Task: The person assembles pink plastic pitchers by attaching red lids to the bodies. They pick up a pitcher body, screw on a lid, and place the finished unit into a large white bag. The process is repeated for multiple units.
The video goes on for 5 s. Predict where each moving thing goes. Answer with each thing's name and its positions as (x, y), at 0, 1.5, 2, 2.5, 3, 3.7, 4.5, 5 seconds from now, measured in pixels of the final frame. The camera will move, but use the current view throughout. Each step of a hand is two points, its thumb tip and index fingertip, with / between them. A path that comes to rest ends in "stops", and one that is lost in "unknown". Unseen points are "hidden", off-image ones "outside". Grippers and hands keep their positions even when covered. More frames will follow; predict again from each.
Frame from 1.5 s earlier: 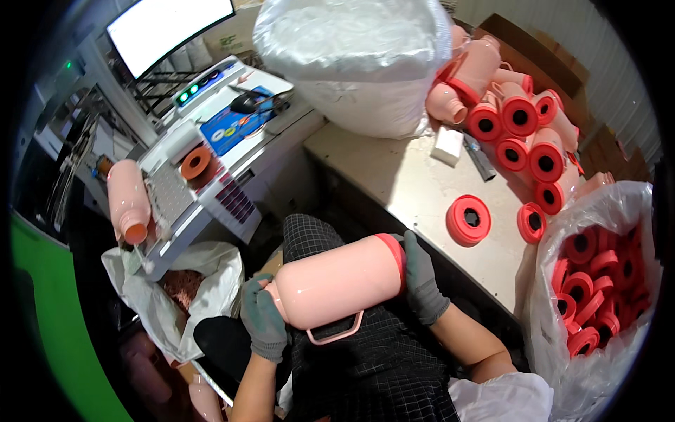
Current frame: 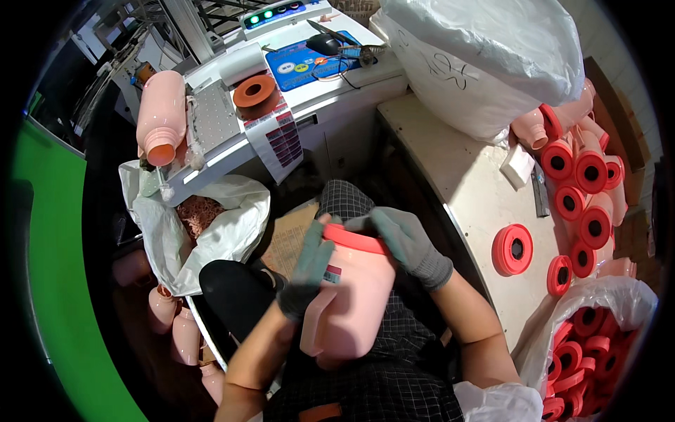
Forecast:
pink pitcher body: (351, 301) (317, 308) (323, 287) (318, 305) (343, 300) (344, 310) (329, 317) (277, 233)
red round lid: (356, 237) (312, 250) (337, 209) (366, 258) (397, 256) (390, 267) (388, 285) (514, 250)
left hand: (331, 250)/(328, 219) (289, 272)/(297, 261) (305, 269)/(297, 267) (308, 286)/(312, 280) (330, 286)/(330, 276) (317, 289)/(327, 280) (319, 285)/(326, 281) (254, 251)/(250, 233)
right hand: (376, 217)/(356, 223) (312, 243)/(315, 246) (337, 204)/(346, 213) (372, 302)/(372, 270) (394, 286)/(394, 237) (408, 314)/(398, 265) (407, 328)/(391, 292) (461, 224)/(475, 184)

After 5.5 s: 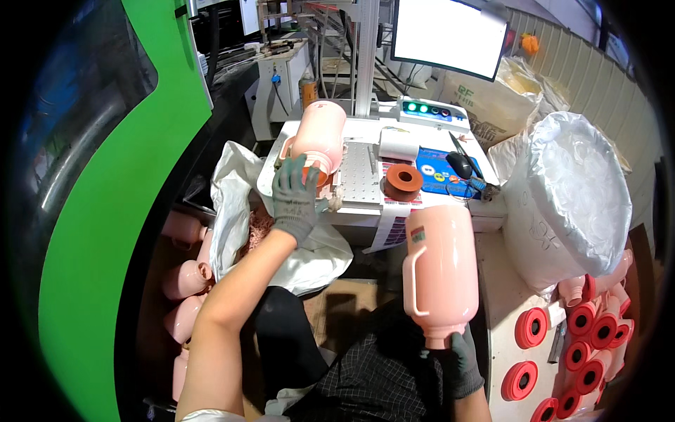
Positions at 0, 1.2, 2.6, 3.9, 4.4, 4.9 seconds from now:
pink pitcher body: (440, 271) (324, 140) (329, 141) stops
pink pitcher body: (319, 139) (270, 358) (326, 353) (385, 323) (390, 328) (465, 366)
red round lid: (519, 381) (519, 381) (523, 380) (456, 334) (467, 348) hidden
left hand: (323, 195)/(316, 167) (263, 347)/(249, 321) (304, 316)/(304, 288) (330, 306)/(326, 298) (342, 313)/(332, 288) (450, 401)/(491, 351)
right hand: (452, 333)/(445, 305) (313, 161)/(359, 166) (507, 381)/(524, 374) (446, 365)/(464, 330) (510, 351)/(497, 309) (477, 374)/(492, 354)

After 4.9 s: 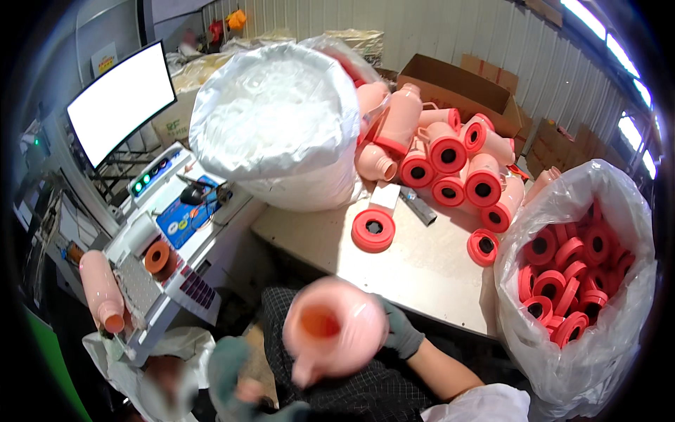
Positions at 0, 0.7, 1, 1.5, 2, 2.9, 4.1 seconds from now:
pink pitcher body: (496, 146) (496, 146) (496, 146) (496, 146) (496, 146) (495, 141) (311, 359)
red round lid: (475, 135) (475, 135) (475, 135) (475, 135) (475, 135) (516, 134) (282, 314)
pink pitcher with red lid: (504, 205) (504, 205) (506, 197) (526, 200) (541, 165) (518, 189) (518, 189)
left hand: (290, 403)/(242, 359) (298, 355)/(290, 338) (272, 334)/(272, 325) (319, 332)/(317, 320) (297, 337)/(297, 330) (318, 306)/(322, 312) (240, 374)/(241, 361)
right hand: (357, 318)/(350, 293) (483, 172)/(503, 164) (496, 218)/(504, 195) (559, 188)/(556, 187) (553, 164)/(567, 155) (516, 156)/(525, 145) (325, 302)/(326, 304)

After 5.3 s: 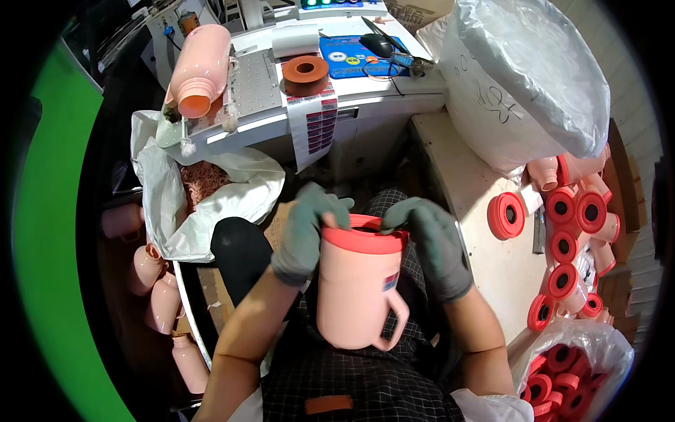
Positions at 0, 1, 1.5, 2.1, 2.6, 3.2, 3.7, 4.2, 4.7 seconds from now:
pink pitcher body: (359, 290) (365, 292) (391, 299) (387, 303) (393, 303) (371, 317) (370, 296) (360, 291) (340, 198)
red round lid: (365, 232) (398, 251) (438, 268) (449, 281) (457, 286) (437, 307) (430, 280) (461, 276) (529, 269)
left hand: (325, 209)/(335, 214) (313, 288)/(323, 275) (349, 292)/(359, 280) (353, 284)/(366, 271) (364, 274)/(365, 264) (354, 290)/(371, 284) (332, 260)/(337, 253) (332, 253)/(342, 245) (315, 231)/(301, 193)
right hand: (409, 210)/(393, 219) (411, 294)/(414, 253) (437, 315)/(439, 274) (444, 324)/(451, 277) (455, 319)/(465, 275) (429, 355)/(441, 307) (428, 329)/(438, 280) (464, 321)/(475, 283) (406, 287)/(446, 232)

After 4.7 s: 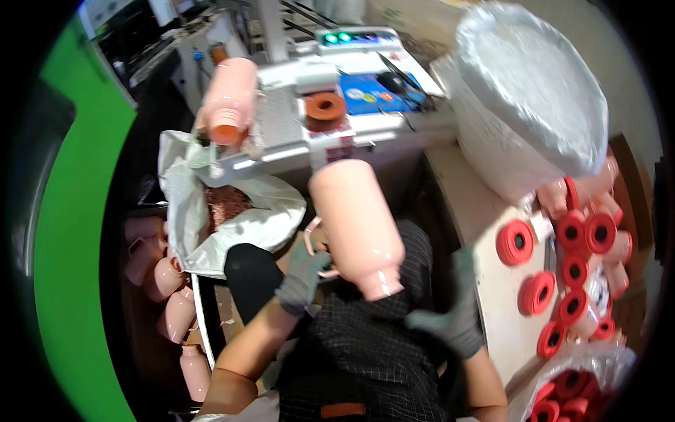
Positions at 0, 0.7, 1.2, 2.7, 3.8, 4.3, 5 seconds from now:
pink pitcher body: (230, 98) (229, 99) (279, 316) (325, 254) (367, 291) (513, 266) (591, 128)
pink pitcher body: (356, 225) (346, 107) (227, 98) (240, 90) (240, 90) (240, 90) hidden
red round lid: (515, 242) (515, 242) hidden (490, 241) (427, 253) (523, 181) (589, 111)
left hand: (332, 255)/(321, 220) (243, 142)/(239, 122) (270, 313)/(251, 287) (252, 248)/(261, 234) (310, 301)/(302, 276) (397, 293)/(428, 259) (465, 302)/(477, 283)
right hand: (414, 309)/(453, 258) (372, 182)/(405, 120) (238, 137)/(228, 97) (484, 249)/(501, 237) (450, 262)/(435, 252) (547, 283)/(543, 259) (620, 304)/(626, 315)

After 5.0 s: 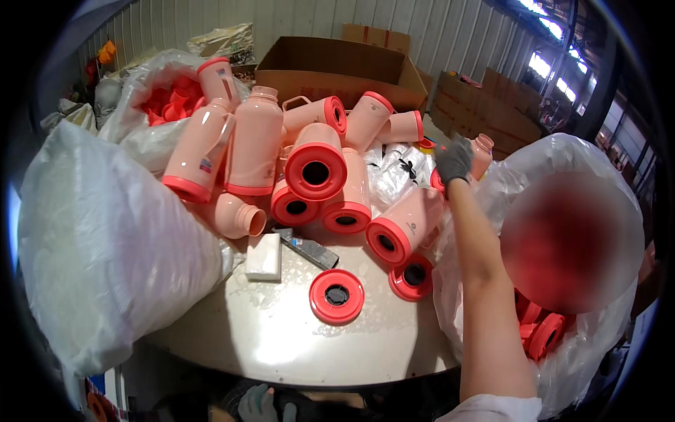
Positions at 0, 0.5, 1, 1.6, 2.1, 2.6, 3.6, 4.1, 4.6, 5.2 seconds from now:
pink pitcher with red lid: (316, 161) (316, 161) (316, 161) (316, 161) (316, 161) (344, 126) (327, 163) stops
left hand: (292, 404)/(275, 389) (287, 401)/(280, 392) (294, 395)/(285, 384) (350, 352)/(338, 323) (354, 349)/(337, 325) (359, 341)/(344, 322) (358, 339)/(344, 315) (353, 344)/(340, 320) (344, 346)/(334, 322) (349, 345)/(337, 317)
right hand: (432, 143)/(451, 136) (459, 149)/(475, 146) (456, 138)/(468, 131) (394, 133)/(411, 123) (364, 126)/(366, 122) (388, 119)/(373, 115) (367, 137)/(369, 129) (421, 138)/(436, 129) (407, 141)/(422, 126) (387, 137)/(400, 133)

